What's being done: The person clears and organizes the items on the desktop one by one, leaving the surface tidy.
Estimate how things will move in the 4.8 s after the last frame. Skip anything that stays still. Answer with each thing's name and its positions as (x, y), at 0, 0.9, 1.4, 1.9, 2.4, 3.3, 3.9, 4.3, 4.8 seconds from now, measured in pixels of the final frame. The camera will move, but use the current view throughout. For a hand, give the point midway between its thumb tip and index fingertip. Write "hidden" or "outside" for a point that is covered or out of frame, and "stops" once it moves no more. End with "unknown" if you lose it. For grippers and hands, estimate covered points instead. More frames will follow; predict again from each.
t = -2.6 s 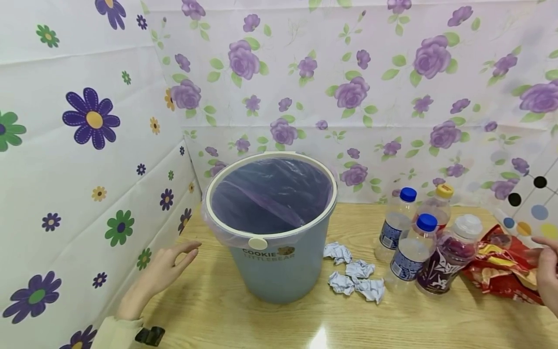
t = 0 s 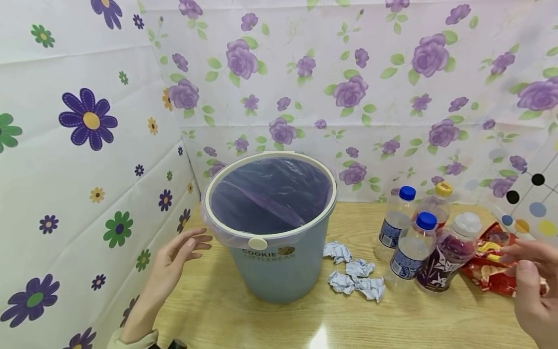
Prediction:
left hand: (199, 234) (202, 229) (204, 225) (207, 216) (209, 209) (208, 204) stops
right hand: (511, 244) (436, 258) (413, 262) (393, 271) (384, 274) (370, 283) (361, 296) (362, 299) (359, 288)

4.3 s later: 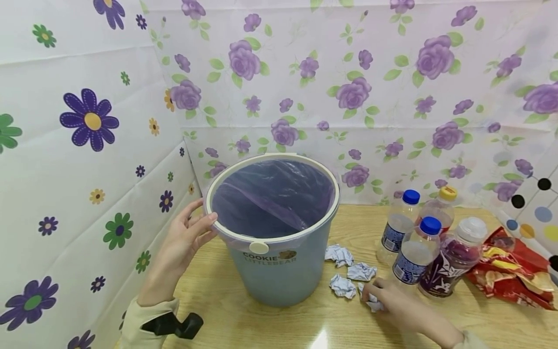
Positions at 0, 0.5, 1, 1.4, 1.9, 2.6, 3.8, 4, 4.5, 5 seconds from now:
crumpled white paper ball: (371, 296) (370, 290) (369, 280) (370, 268) (369, 259) (368, 250) (368, 238) (364, 235) (355, 227) (351, 217)
right hand: (363, 303) (361, 292) (356, 280) (359, 274) (357, 260) (359, 253) (359, 240) (355, 236) (348, 229) (345, 218)

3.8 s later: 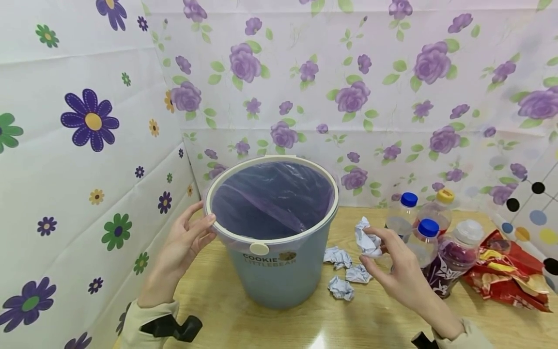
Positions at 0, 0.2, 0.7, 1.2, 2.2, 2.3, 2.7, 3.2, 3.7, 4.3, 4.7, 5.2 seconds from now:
crumpled white paper ball: (368, 239) (364, 236) (358, 227) (354, 217) (346, 201) (344, 200) (342, 196) (337, 193) (332, 191) (323, 187) (317, 185) (311, 186)
right hand: (358, 242) (354, 238) (348, 230) (345, 219) (337, 203) (335, 203) (333, 200) (329, 197) (322, 195) (314, 192) (308, 190) (303, 190)

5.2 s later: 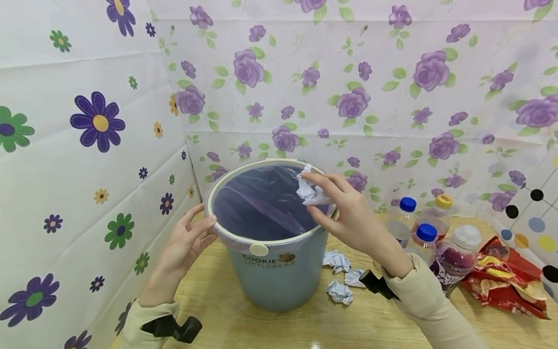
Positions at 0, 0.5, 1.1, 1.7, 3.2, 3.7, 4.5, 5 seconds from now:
right hand: (303, 193) (312, 193) (343, 193) (345, 205) (333, 257) (336, 264) (334, 268) (337, 280)

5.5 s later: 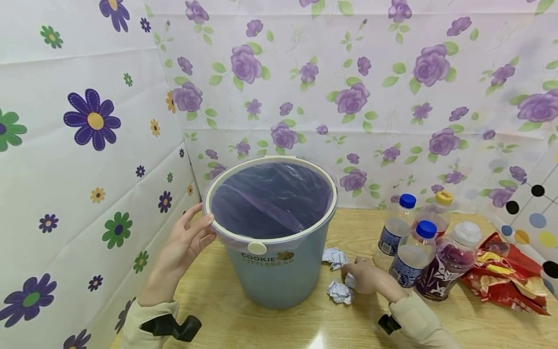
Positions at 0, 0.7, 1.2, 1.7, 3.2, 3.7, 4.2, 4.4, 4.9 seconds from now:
crumpled white paper ball: (350, 281) (351, 282) (350, 269) (349, 257) (351, 237) (351, 233) (350, 232) (351, 230) (353, 229)
right hand: (344, 280) (349, 280) (344, 269) (342, 254) (342, 232) (342, 228) (342, 227) stops

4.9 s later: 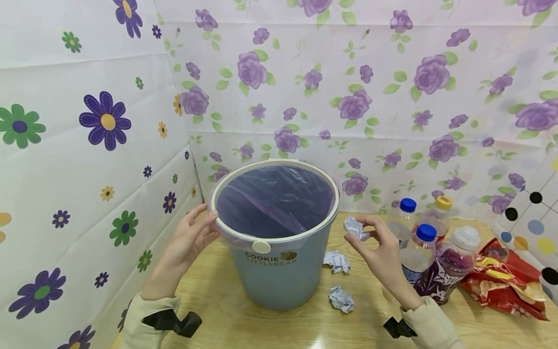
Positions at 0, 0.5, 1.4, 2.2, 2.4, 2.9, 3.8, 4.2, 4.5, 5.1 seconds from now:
crumpled white paper ball: (356, 229) (357, 223) (358, 213) (352, 206) (351, 203) (341, 190) (318, 193) hidden hidden hidden
right hand: (347, 227) (349, 221) (351, 210) (347, 205) (346, 203) (340, 192) (321, 193) (332, 194) (341, 198) (337, 212)

